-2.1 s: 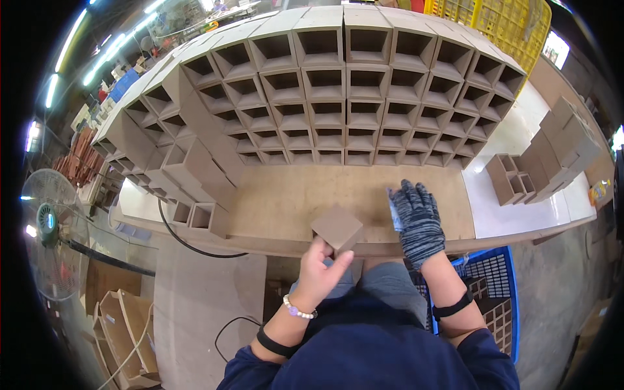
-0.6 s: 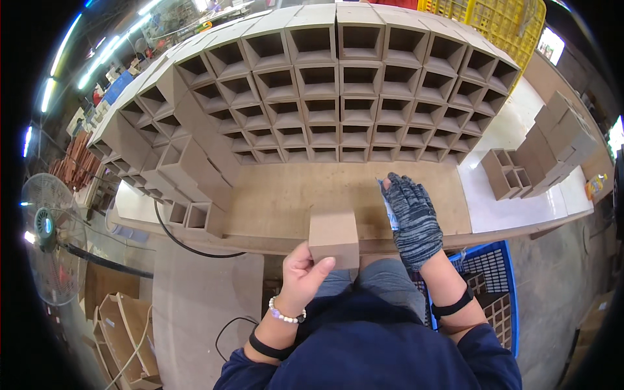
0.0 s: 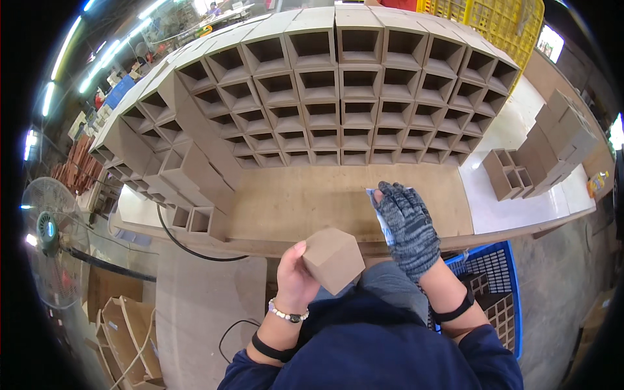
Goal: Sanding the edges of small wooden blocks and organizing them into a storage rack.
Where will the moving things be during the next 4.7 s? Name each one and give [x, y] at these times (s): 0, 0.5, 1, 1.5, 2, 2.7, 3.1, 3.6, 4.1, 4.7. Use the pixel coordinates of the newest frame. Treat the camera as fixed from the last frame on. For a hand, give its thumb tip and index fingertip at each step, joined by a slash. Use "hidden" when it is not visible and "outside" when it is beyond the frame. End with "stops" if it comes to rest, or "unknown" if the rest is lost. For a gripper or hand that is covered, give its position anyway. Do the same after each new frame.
small open wooden box: [333, 260] [336, 250] [334, 245] [336, 256] [332, 234] [337, 253] [330, 262] [332, 295] [322, 288] [372, 284]
blue-backed sandpaper sheet: [387, 214] [379, 240] [366, 258] [371, 238] [363, 244] [369, 232] [423, 204] [402, 204] [369, 239] [386, 281]
left hand: [296, 244]/[322, 234] [311, 248]/[330, 238] [319, 249]/[335, 238] [319, 252]/[338, 241] [346, 264]/[343, 249] [327, 276]/[325, 246] [300, 280]/[311, 247] [313, 255]/[330, 272] [299, 244]/[315, 268] [355, 244]/[359, 251]
right hand: [380, 220]/[373, 196] [366, 258]/[352, 230] [360, 282]/[338, 267] [364, 260]/[346, 242] [355, 263]/[339, 233] [367, 247]/[351, 222] [413, 222]/[409, 188] [386, 227]/[380, 200] [367, 252]/[358, 226] [400, 279]/[378, 261]

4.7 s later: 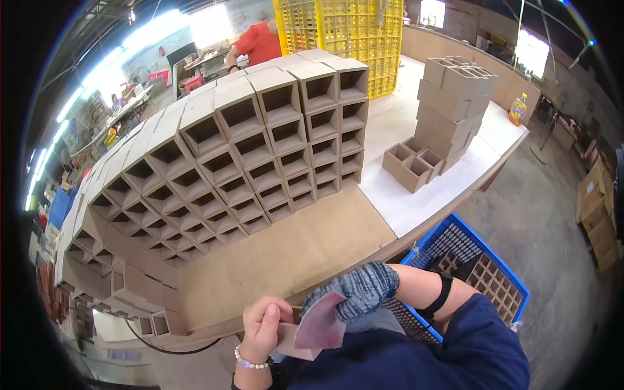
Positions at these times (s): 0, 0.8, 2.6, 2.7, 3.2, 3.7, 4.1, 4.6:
small open wooden box: [297, 334] [412, 140] stops
small open wooden box: [168, 323] [168, 323] [268, 291] [264, 286] [284, 288] [282, 289] [280, 289] [273, 286]
blue-backed sandpaper sheet: [321, 323] [400, 132] [318, 250] [283, 291] [309, 267] [316, 264] [306, 266] [291, 292]
left hand: [273, 306]/[284, 308] [210, 318]/[214, 317] [268, 306]/[257, 293] [281, 303]/[269, 289] [299, 308]/[293, 304] stops
right hand: [331, 317]/[307, 308] [401, 132]/[407, 134] [314, 272]/[303, 237] [279, 299]/[260, 275] [300, 277]/[290, 260] [302, 276]/[289, 256] [298, 274]/[282, 257] [288, 300]/[267, 286]

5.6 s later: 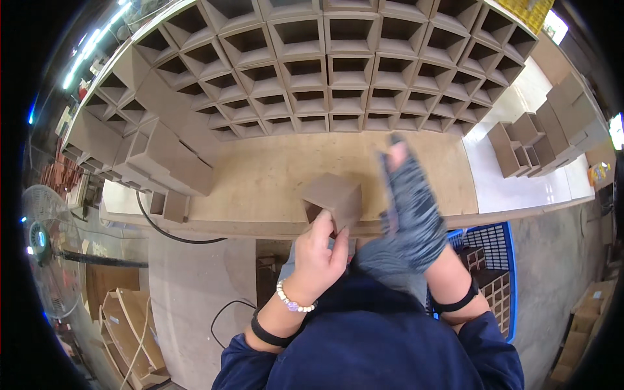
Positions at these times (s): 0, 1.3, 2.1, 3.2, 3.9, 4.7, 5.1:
blue-backed sandpaper sheet: [390, 190] [359, 201] [364, 195] [390, 182] [372, 265] [396, 188] [392, 180]
left hand: [344, 231]/[340, 215] [347, 236]/[342, 219] [347, 237]/[342, 220] [351, 240]/[348, 226] [349, 246]/[352, 226] [345, 234]/[344, 225] [345, 235]/[338, 233]
right hand: [382, 203]/[379, 156] [352, 204]/[342, 176] [368, 195]/[356, 166] [368, 191]/[364, 166] [367, 271]/[344, 244] [377, 194]/[372, 175] [365, 188]/[365, 167]

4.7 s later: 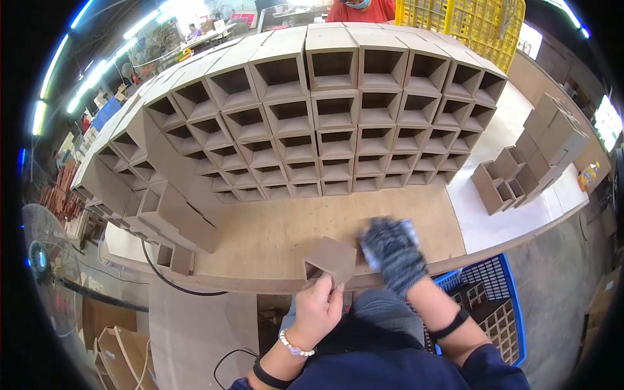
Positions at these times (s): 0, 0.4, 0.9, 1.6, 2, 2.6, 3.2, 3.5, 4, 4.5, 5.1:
small open wooden box: [331, 262] [329, 263] [323, 263] [325, 262] [321, 261] [323, 263] [320, 272] [323, 278] [336, 268] [332, 268] [336, 278]
blue-backed sandpaper sheet: [384, 243] [380, 236] [358, 251] [378, 233] [369, 247] [378, 242] [352, 267] [386, 234] [376, 250] [376, 280] [385, 250]
left hand: [340, 287]/[338, 279] [340, 288]/[333, 287] [338, 288]/[334, 286] [334, 283]/[330, 280] [331, 280]/[326, 282] [332, 283]/[329, 275] [338, 288]/[333, 275] [318, 282]/[320, 270] [346, 295]/[343, 286] [347, 297]/[346, 287] [338, 293]/[339, 276]
right hand: [367, 250]/[362, 233] [356, 246]/[355, 226] [344, 263]/[334, 234] [361, 243]/[353, 218] [351, 265]/[341, 241] [363, 248]/[356, 227] [347, 275]/[335, 249] [388, 244]/[382, 212] [353, 262]/[352, 240] [349, 290]/[340, 262] [361, 268]/[356, 243]

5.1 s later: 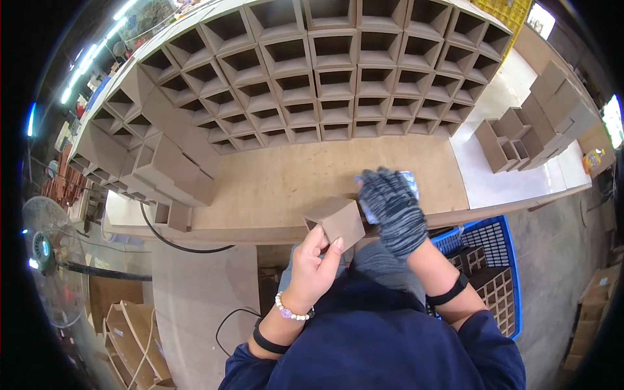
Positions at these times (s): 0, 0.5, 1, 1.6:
blue-backed sandpaper sheet: [386, 196] [367, 218] [380, 201] [387, 213]
left hand: [338, 240]/[338, 222] [344, 240]/[342, 238] [347, 240]/[341, 242] [352, 244]/[352, 238]
right hand: [362, 214]/[356, 187] [358, 226]/[345, 198] [366, 209]/[358, 183] [375, 225]/[361, 198]

